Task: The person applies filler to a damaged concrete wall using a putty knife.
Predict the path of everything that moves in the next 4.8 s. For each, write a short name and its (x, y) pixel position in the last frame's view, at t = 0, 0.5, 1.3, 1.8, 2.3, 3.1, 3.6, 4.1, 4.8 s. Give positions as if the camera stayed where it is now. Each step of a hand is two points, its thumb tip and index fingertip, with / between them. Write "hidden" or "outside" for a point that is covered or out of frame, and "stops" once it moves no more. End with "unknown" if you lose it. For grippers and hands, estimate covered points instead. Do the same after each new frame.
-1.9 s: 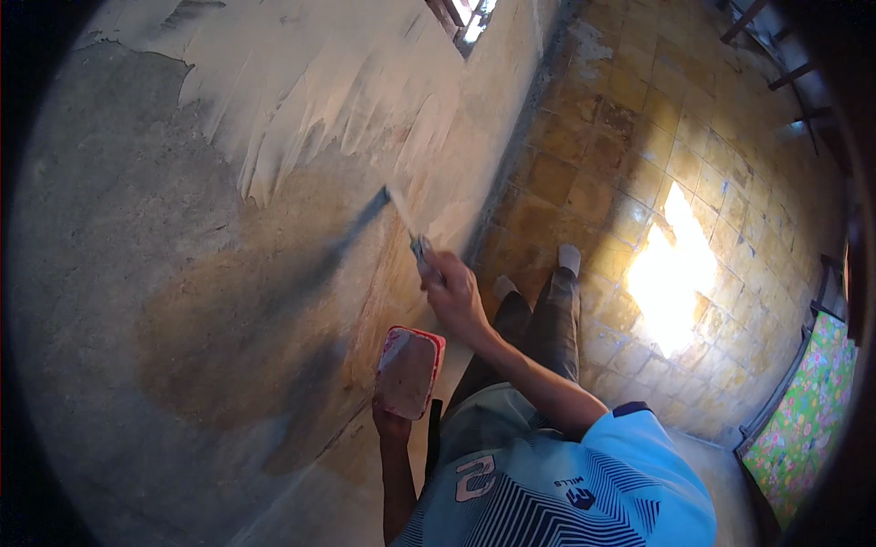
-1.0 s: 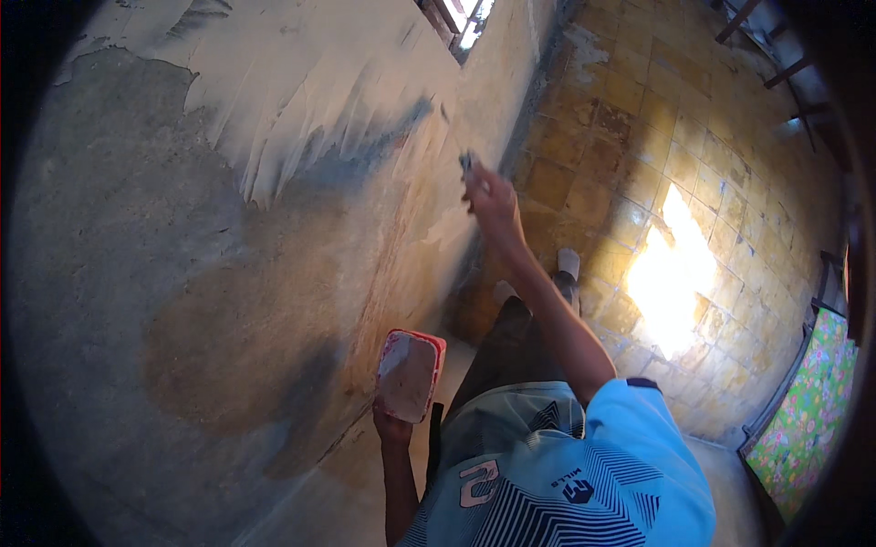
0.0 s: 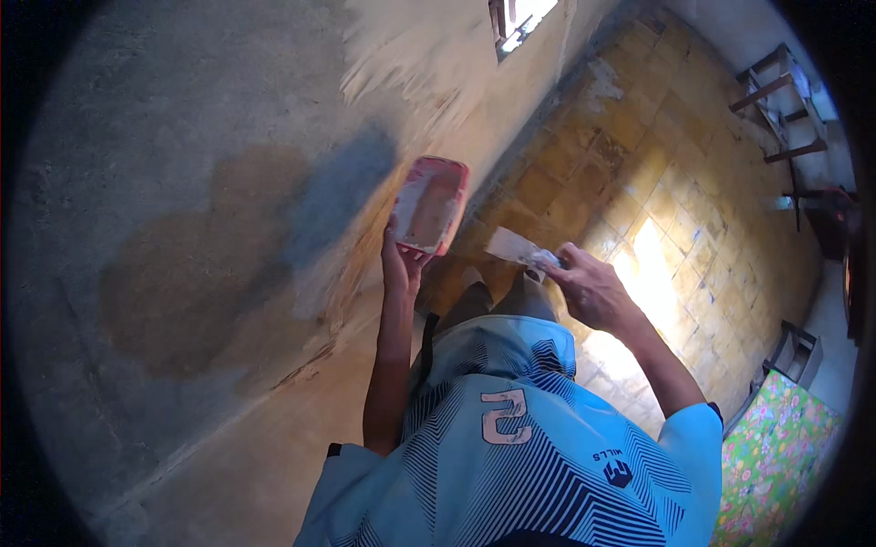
green-handled putty knife: (534, 256) (507, 102) (466, 151) (412, 206) (447, 151) (432, 180) (416, 196) (437, 146) (402, 163)
red plastic tub of filler: (430, 206) (423, 257) (387, 311) (378, 317) (383, 318) (380, 313) stops
left hand: (392, 221)/(405, 211) (391, 272)/(396, 259) (359, 333)/(363, 317) (354, 337)/(355, 320) (362, 335)/(365, 317) (354, 336)/(357, 318) stops
right hand: (565, 284)/(542, 260) (509, 117)/(506, 111) (455, 168)/(455, 167) (417, 217)/(419, 217) (447, 173)/(451, 170) (432, 190)/(435, 186) (421, 214)/(420, 198) (431, 171)/(434, 170) (409, 182)/(412, 173)

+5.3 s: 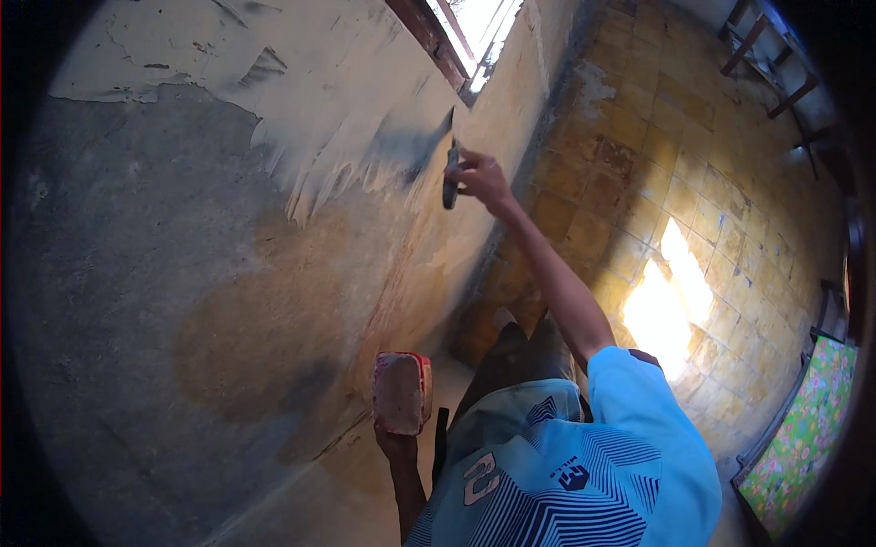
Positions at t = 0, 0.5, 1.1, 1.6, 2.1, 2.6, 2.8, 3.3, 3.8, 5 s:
green-handled putty knife: (453, 155) (467, 191) (443, 331) (561, 279) (556, 321) (542, 294) (544, 285) (561, 220) (451, 212) (447, 243)
red plastic tub of filler: (401, 392) (393, 403) (387, 405) (464, 284) (552, 290) (549, 309) (544, 312) (468, 342) (417, 389) (398, 399)
left hand: (376, 419)/(377, 398) (372, 431)/(373, 409) (369, 431)/(372, 409) (431, 311)/(410, 285) (517, 273)/(496, 249) (518, 294)/(501, 284) (517, 295)/(494, 288) (434, 359)/(440, 344) (389, 408)/(396, 391) (371, 418)/(377, 401)
right hand: (445, 175)/(449, 167) (458, 225)/(460, 211) (455, 345)/(448, 337) (602, 282)/(558, 261) (556, 311)/(568, 291) (540, 288)/(556, 281) (540, 279)/(554, 282) (580, 205)/(556, 214) (451, 229)/(447, 220) (441, 262)/(446, 253)

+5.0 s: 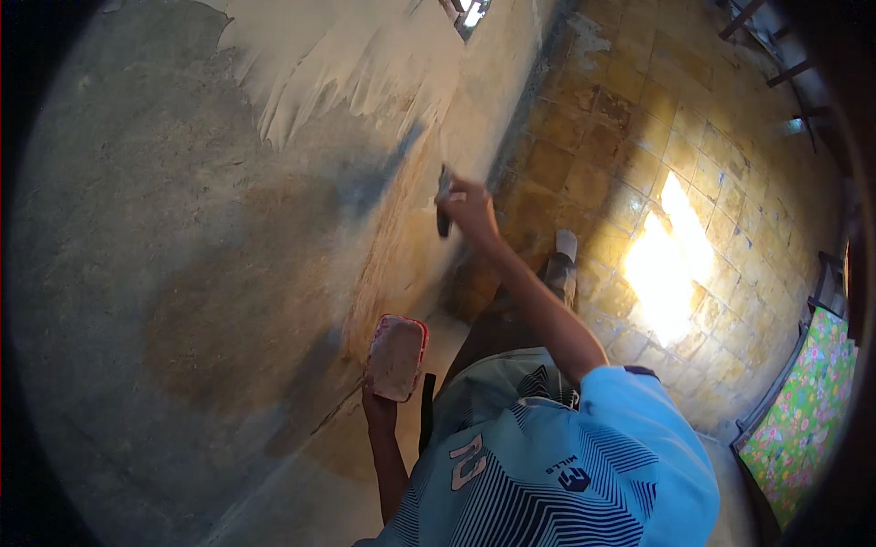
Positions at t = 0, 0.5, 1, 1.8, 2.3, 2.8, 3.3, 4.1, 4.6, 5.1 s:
green-handled putty knife: (445, 181) (414, 251) (407, 256) (432, 215) (427, 276) (488, 281) (498, 150) (443, 179) (420, 241) (412, 214)
red plastic tub of filler: (396, 357) (395, 358) (395, 360) (391, 359) (393, 356) (439, 253) (427, 284) (391, 348) (388, 354) (390, 356)
right hand: (439, 201)/(444, 192) (419, 259)/(422, 249) (416, 263)/(418, 259) (436, 225)/(440, 219) (439, 288)/(438, 285) (527, 315)/(491, 283) (497, 173)/(490, 152) (442, 197)/(448, 185) (421, 249)/(429, 231) (407, 234)/(417, 225)

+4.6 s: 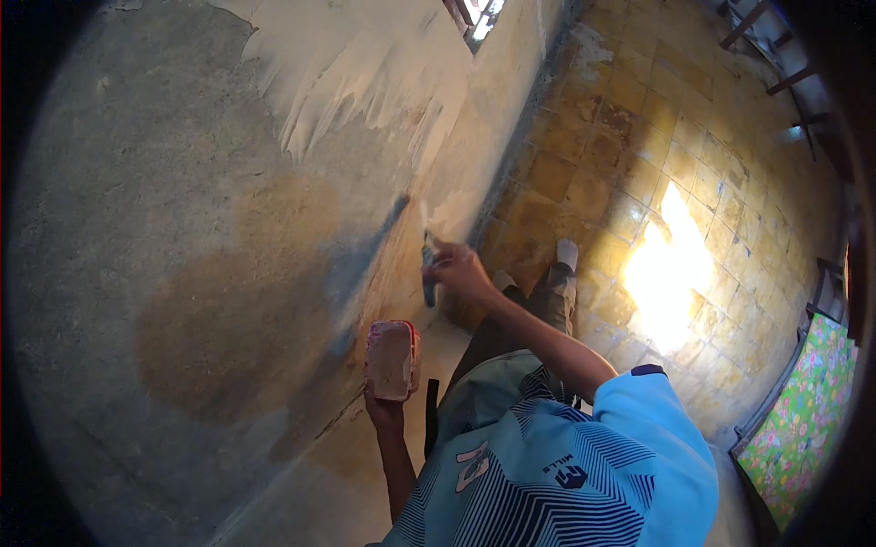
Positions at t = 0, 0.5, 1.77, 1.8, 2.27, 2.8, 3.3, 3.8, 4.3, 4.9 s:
green-handled putty knife: (427, 248) (418, 220) (420, 244) (428, 222) (401, 265) (463, 276) (584, 182) (567, 194) (549, 196) (460, 125)
red plastic tub of filler: (391, 360) (394, 362) (386, 367) (386, 367) (382, 370) (400, 343) (518, 240) (553, 259) (483, 274) (423, 331)
left hand: (370, 382)/(375, 362) (369, 386)/(372, 367) (364, 390)/(365, 369) (365, 390)/(366, 369) (362, 392)/(365, 372) (378, 376)/(379, 354) (477, 259)/(455, 235) (522, 257)/(488, 248) (452, 286)/(448, 281) (395, 354)/(402, 339)
right hand: (428, 256)/(437, 238) (415, 241)/(425, 231) (421, 254)/(427, 240) (429, 239)/(438, 225) (407, 271)/(411, 256) (464, 297)/(462, 288) (610, 235)/(593, 235) (536, 262)/(544, 253) (551, 205)/(548, 218) (442, 160)/(444, 141)

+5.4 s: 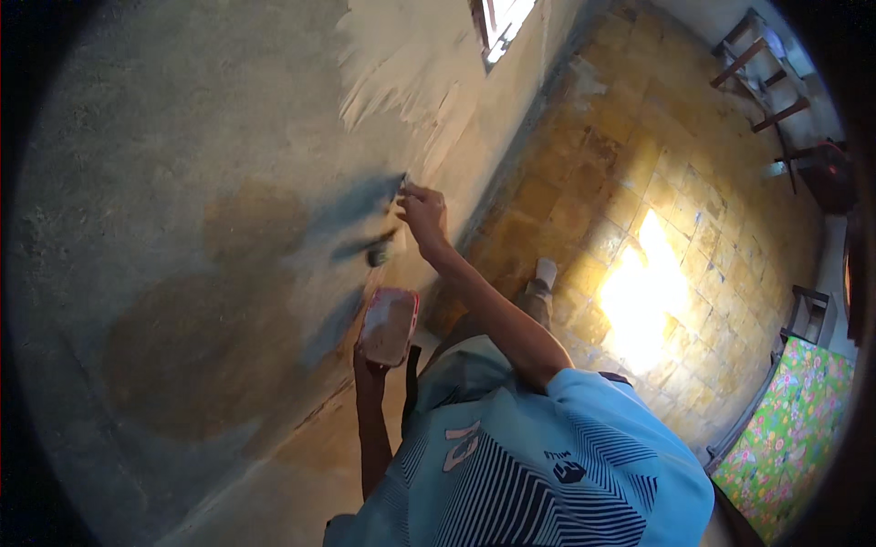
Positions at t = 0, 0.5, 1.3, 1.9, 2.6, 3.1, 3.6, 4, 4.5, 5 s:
green-handled putty knife: (387, 230) (426, 296) (426, 296) (466, 295) (511, 155) (447, 104) (461, 126) (416, 199) (417, 173) (433, 146)
red plastic tub of filler: (389, 325) (412, 371) (466, 353) (486, 375) (410, 349) (372, 353) stops
left hand: (364, 348)/(372, 331) (395, 398)/(399, 383) (461, 370)/(459, 369) (477, 393)/(472, 389) (375, 383)/(379, 357) (336, 372)/(344, 350) unknown
right hand: (399, 203)/(397, 195) (552, 227)/(554, 213) (442, 261)/(431, 258) (500, 268)/(494, 262) (504, 178)/(498, 166) (432, 134)/(440, 122) (433, 159)/(448, 142) (404, 221)/(411, 205) (407, 204)/(412, 191) (414, 183)/(421, 178)

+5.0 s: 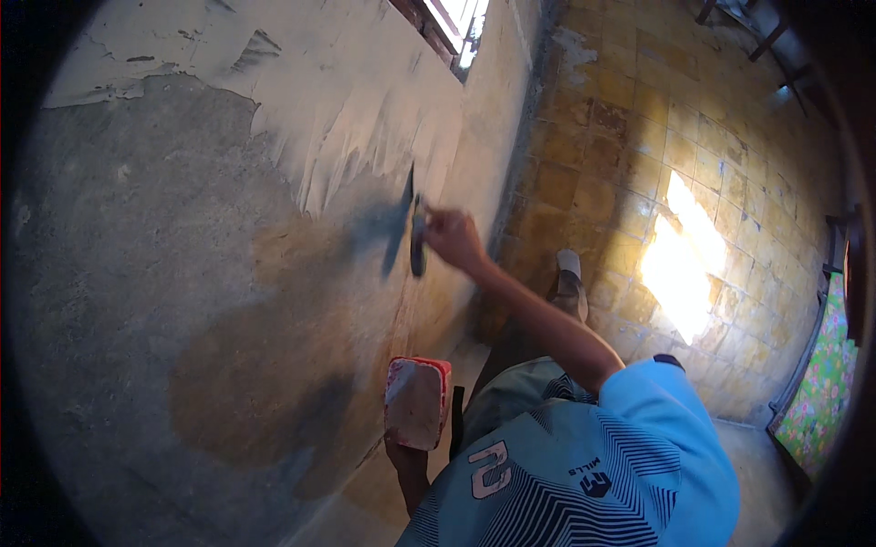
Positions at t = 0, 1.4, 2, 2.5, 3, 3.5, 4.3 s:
green-handled putty knife: (418, 215) (612, 269) (633, 215) (449, 165) (438, 227) (429, 236) (430, 166)
red plastic tub of filler: (416, 403) (483, 259) (466, 289) (451, 370) (420, 384) (418, 388) (423, 381)
left hand: (391, 428)/(394, 406) (460, 288)/(439, 275) (449, 328)/(442, 311) (430, 402)/(425, 384) (401, 411)/(402, 392) stops
right hand: (421, 230)/(428, 221) (643, 278)/(611, 269) (632, 205)/(610, 206) (445, 178)/(452, 150) (434, 249)/(439, 218) (428, 245)/(438, 216) (431, 181)/(441, 160)

